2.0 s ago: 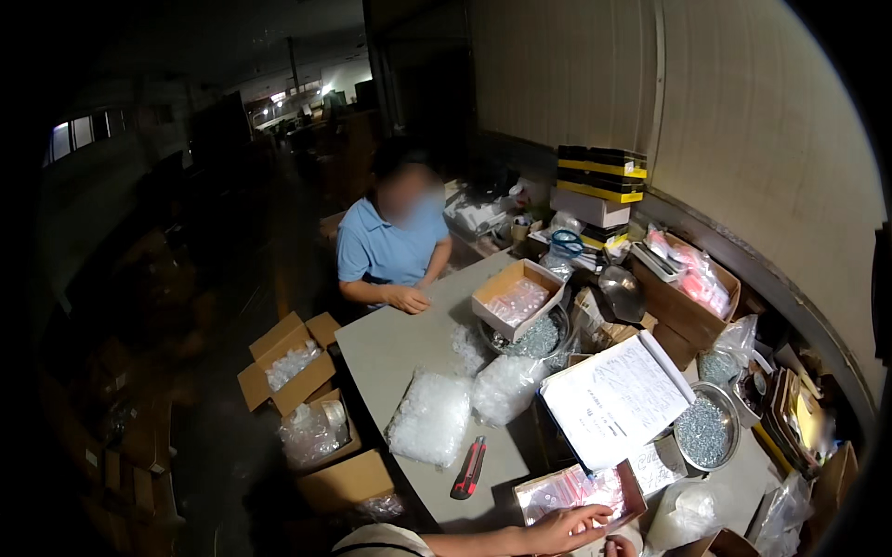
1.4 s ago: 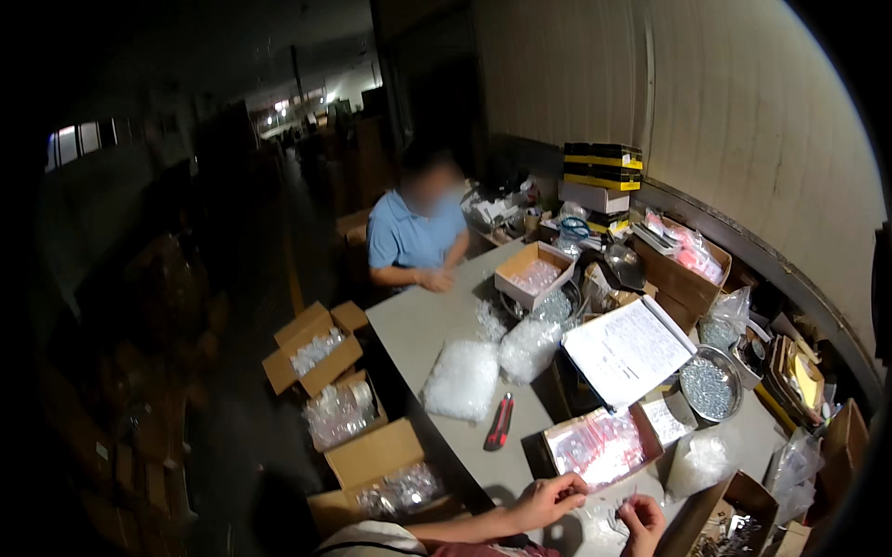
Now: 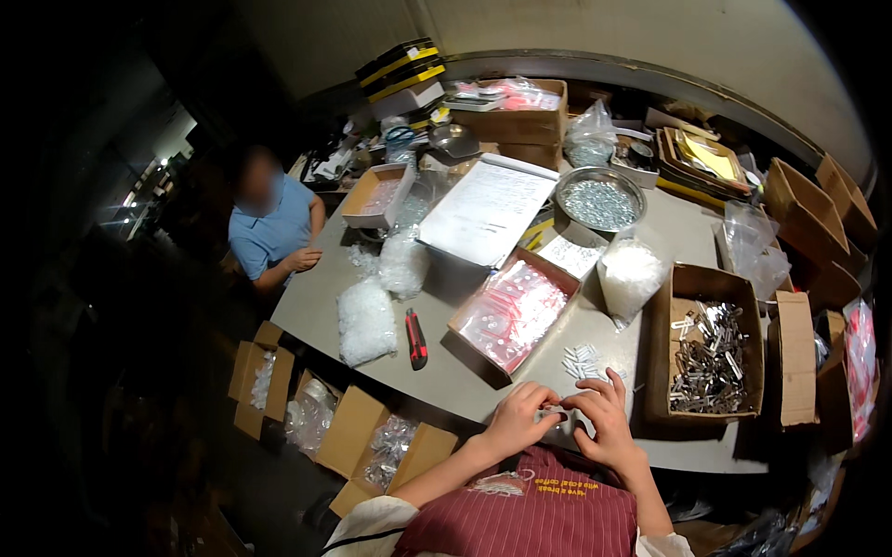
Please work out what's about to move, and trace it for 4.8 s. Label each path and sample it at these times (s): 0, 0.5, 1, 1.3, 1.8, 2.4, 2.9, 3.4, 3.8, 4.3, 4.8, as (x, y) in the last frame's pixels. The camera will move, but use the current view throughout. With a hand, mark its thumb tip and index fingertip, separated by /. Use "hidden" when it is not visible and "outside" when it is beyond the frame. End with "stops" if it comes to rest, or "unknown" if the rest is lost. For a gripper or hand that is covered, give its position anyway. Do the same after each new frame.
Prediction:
small clear zip bag with red stripe: (560, 416) (552, 411) (568, 382) (583, 359) hidden hidden hidden hidden hidden (572, 401) (573, 378)
few white plastic wall anchors: hidden hidden hidden hidden hidden hidden hidden (592, 366) (601, 360) (576, 394) hidden
left hand: (558, 415)/(552, 403) (551, 419)/(554, 395) (558, 387)/(566, 364) (576, 381)/(575, 366) (569, 390)/(570, 358) (569, 407)/(571, 394) (555, 405)/(550, 395) (560, 405)/(558, 398) (561, 404)/(560, 396) (587, 407)/(594, 385) (586, 385)/(589, 369)
right hand: (581, 427)/(570, 404) (566, 427)/(554, 414) (560, 382)/(562, 372) (579, 385)/(579, 371) (610, 421)/(601, 383) (582, 437)/(571, 411) (610, 398)/(630, 362) (596, 367)/(598, 361) (610, 361)/(607, 344) (581, 395)/(577, 376) (685, 356)/(687, 336)

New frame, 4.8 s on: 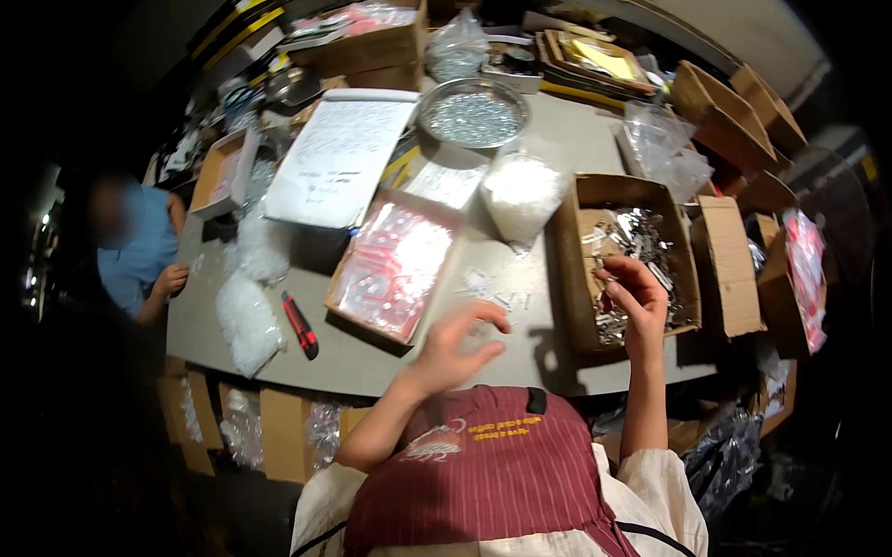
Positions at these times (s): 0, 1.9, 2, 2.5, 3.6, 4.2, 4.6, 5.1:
small clear zip bag with red stripe: (481, 334) (495, 333) (481, 329) (473, 365) (459, 333) (477, 324) (454, 330) (449, 329)
few slotted metal brackets: (604, 277) (519, 325) (513, 328) (516, 338) (464, 333) (484, 320) (474, 346) (423, 358)
left hand: (498, 339)/(497, 320) (500, 328)/(502, 309) (499, 327)/(498, 311) (495, 335)/(502, 321) (470, 334)/(458, 320) (478, 338)/(484, 323) (442, 302)/(445, 291) (446, 313)/(442, 307)
right hand: (611, 285)/(609, 261) (523, 315)/(523, 311) (527, 309)/(523, 305) (506, 326)/(505, 310) (486, 341)/(489, 334) (485, 295)/(485, 286) (480, 310)/(473, 307) (461, 320)/(465, 311)

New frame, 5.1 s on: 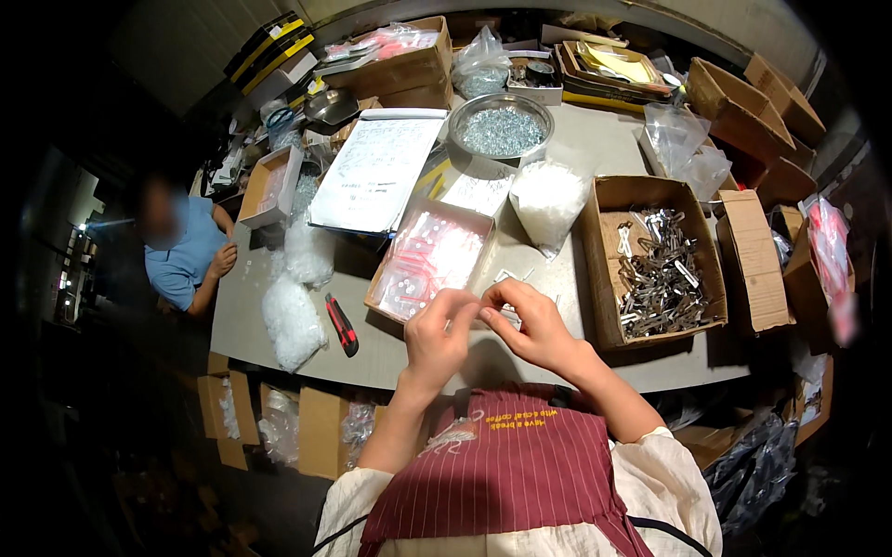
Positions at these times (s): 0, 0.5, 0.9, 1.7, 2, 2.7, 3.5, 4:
small clear zip bag with red stripe: (475, 320) (461, 349) (379, 349) hidden hidden hidden hidden hidden
small clear zip bag with red stripe: hidden hidden hidden (456, 269) (496, 270) (498, 283) (472, 304) (465, 331)
few slotted metal brackets: (452, 348) (413, 358) (386, 364) hidden hidden hidden hidden hidden
left hand: (473, 305)/(469, 300) (443, 322)/(442, 320) (354, 343)/(362, 344) outside (162, 546)/outside outside (469, 320)/(458, 288) (449, 308)/(459, 306)
right hand: (487, 312)/(490, 304) (486, 329)/(489, 323) (459, 291)/(457, 277) (457, 262)/(458, 257) (505, 260)/(496, 257) (505, 272)/(495, 272) (484, 296)/(482, 285) (480, 322)/(475, 306)

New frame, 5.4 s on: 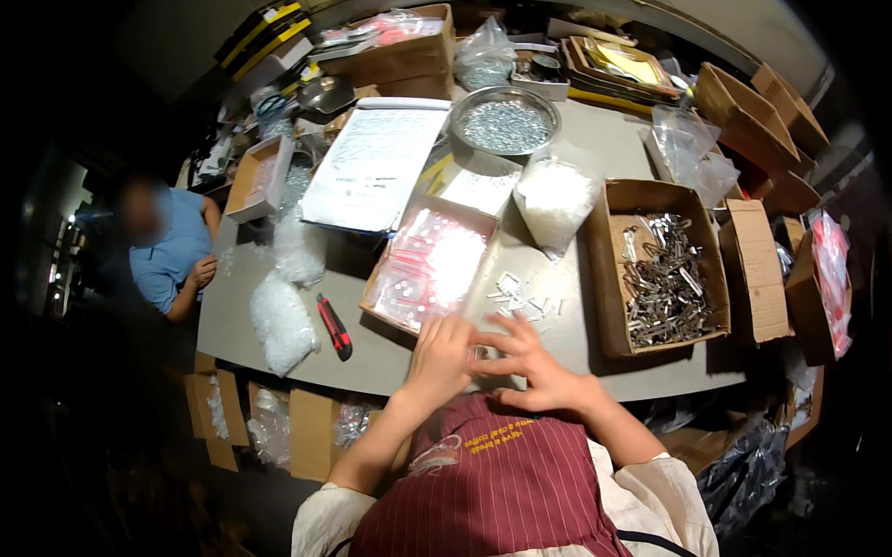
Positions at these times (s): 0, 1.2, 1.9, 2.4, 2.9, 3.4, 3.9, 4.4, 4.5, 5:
small clear zip bag with red stripe: (481, 362) (503, 353) (502, 361) (520, 367) (538, 364) (537, 355) (544, 355) (532, 331) (531, 325) (534, 343)
few slotted metal brackets: hidden hidden hidden hidden hidden hidden (631, 227) (621, 227) (583, 274) (535, 344)
few white plastic wall anchors: hidden (555, 305) (502, 351) hidden hidden hidden hidden hidden hidden hidden
left hand: (471, 350)/(472, 328) (515, 362)/(509, 344) (522, 367)/(515, 344) (531, 373)/(530, 349) (534, 362)/(534, 344) (553, 364)/(546, 351) (564, 366)/(561, 345) (552, 338)/(542, 325) (550, 331)/(540, 321) (541, 330)/(537, 319)
right hand: (502, 393)/(472, 369) (572, 312)/(570, 304) (518, 367)/(503, 356) (533, 369)/(517, 355) (552, 397)/(528, 378) (641, 236)/(642, 220) (634, 233)/(630, 227) (624, 228)/(624, 217) (592, 278)/(590, 269) (539, 327)/(539, 302)

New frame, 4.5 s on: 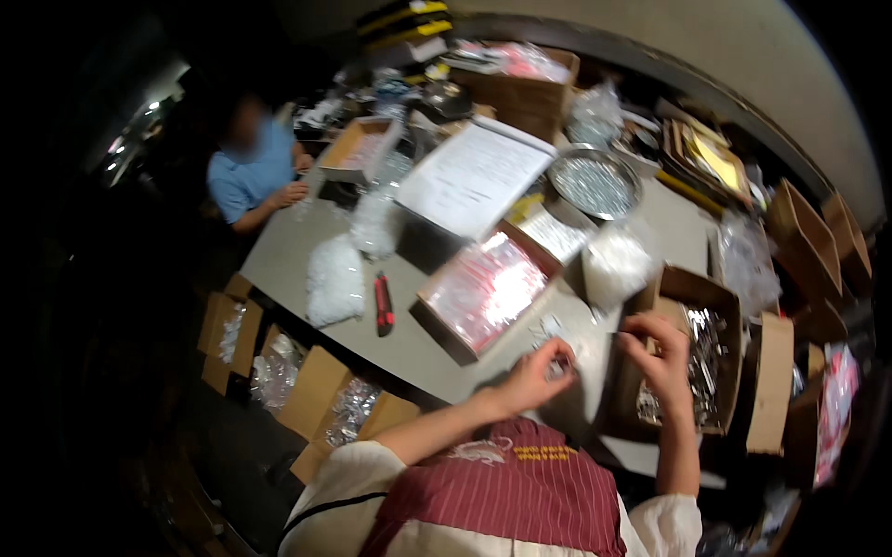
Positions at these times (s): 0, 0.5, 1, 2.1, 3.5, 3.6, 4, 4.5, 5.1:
small clear zip bag with red stripe: (559, 366) (557, 382) (561, 357) (391, 358) hidden hidden hidden hidden hidden
small clear zip bag with red stripe: hidden hidden hidden hidden (471, 338) (478, 346) (525, 381) (537, 383) (540, 379)
few slotted metal brackets: (620, 336) (559, 382) (562, 353) (390, 369) hidden hidden hidden hidden hidden
few white plastic wall anchors: hidden hidden hidden hidden (584, 354) (582, 361) (563, 373) (557, 370) (549, 376)
left hand: (573, 377)/(569, 365) (565, 374)/(566, 363) (558, 359)/(565, 344) (374, 343)/(373, 344) (473, 326)/(473, 321) (481, 338)/(472, 340) (524, 382)/(524, 375) (541, 394)/(531, 375) (537, 388)/(548, 366)
right hand: (626, 341)/(628, 333) (567, 368)/(575, 346) (575, 365)/(579, 353) (476, 346)/(481, 346) (588, 365)/(595, 346) (586, 376)/(592, 361) (566, 391)/(572, 383) (561, 375)/(568, 374) (570, 398)/(557, 375)

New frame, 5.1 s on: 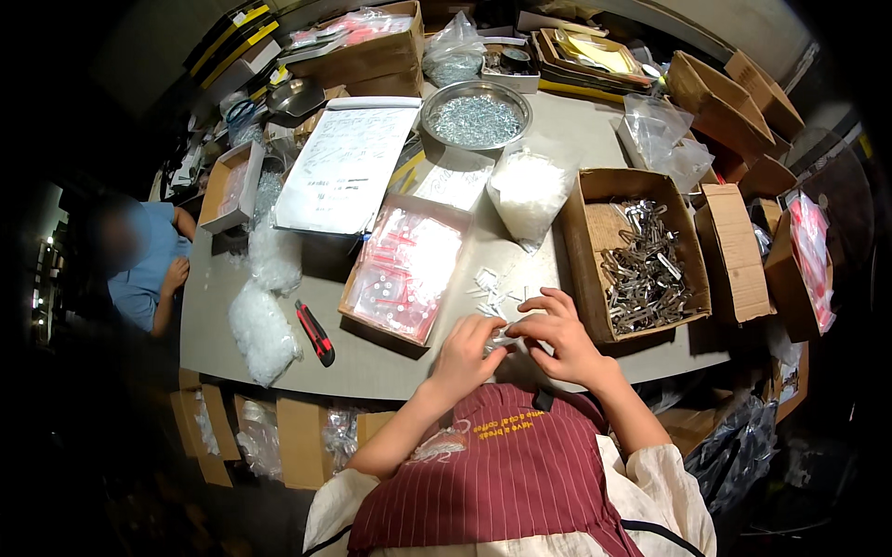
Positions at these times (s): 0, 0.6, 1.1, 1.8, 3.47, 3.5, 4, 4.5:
small clear zip bag with red stripe: (499, 340) (511, 340) (470, 349) stops
few slotted metal brackets: hidden hidden (590, 242) (623, 217) (586, 233) (583, 232) (577, 236) (582, 243)
left hand: (500, 348)/(500, 323) (509, 347)/(508, 333) (482, 353)/(476, 342) stops
right hand: (537, 345)/(514, 329) (544, 348)/(526, 329) (592, 240)/(600, 233) (629, 204)/(632, 204) (589, 222)/(591, 222) (590, 222)/(594, 222) (582, 248)/(589, 246) (581, 250)/(587, 245)

